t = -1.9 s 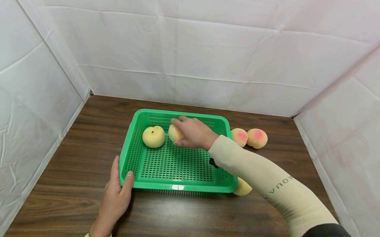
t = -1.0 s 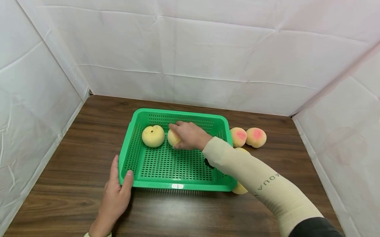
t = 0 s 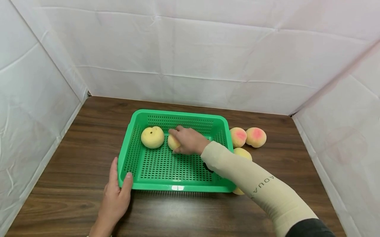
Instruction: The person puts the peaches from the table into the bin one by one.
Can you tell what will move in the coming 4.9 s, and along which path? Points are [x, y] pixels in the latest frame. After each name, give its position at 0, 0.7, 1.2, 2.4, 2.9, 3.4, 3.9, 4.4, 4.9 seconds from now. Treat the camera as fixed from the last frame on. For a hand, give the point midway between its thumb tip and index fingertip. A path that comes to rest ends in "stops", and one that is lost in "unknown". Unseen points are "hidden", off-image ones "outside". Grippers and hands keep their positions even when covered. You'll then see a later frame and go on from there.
right hand: [173, 141] [173, 141] [174, 140] [189, 130] [204, 125] [225, 123] [239, 126] [249, 130] [248, 135]

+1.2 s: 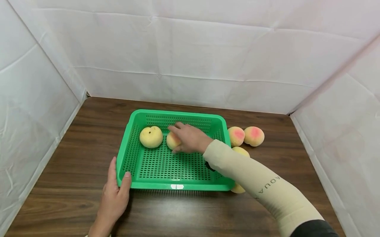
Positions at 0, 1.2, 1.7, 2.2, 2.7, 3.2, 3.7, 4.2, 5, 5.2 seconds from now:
yellow peach with pink blush: [254, 136] [254, 136] [254, 136] [254, 136] [254, 136] [254, 136] [252, 136] [254, 136] [260, 134] [262, 133]
right hand: [172, 140] [187, 129] [202, 125] [223, 122] [237, 125] [247, 129] [246, 134] [248, 134] [256, 133] [258, 131]

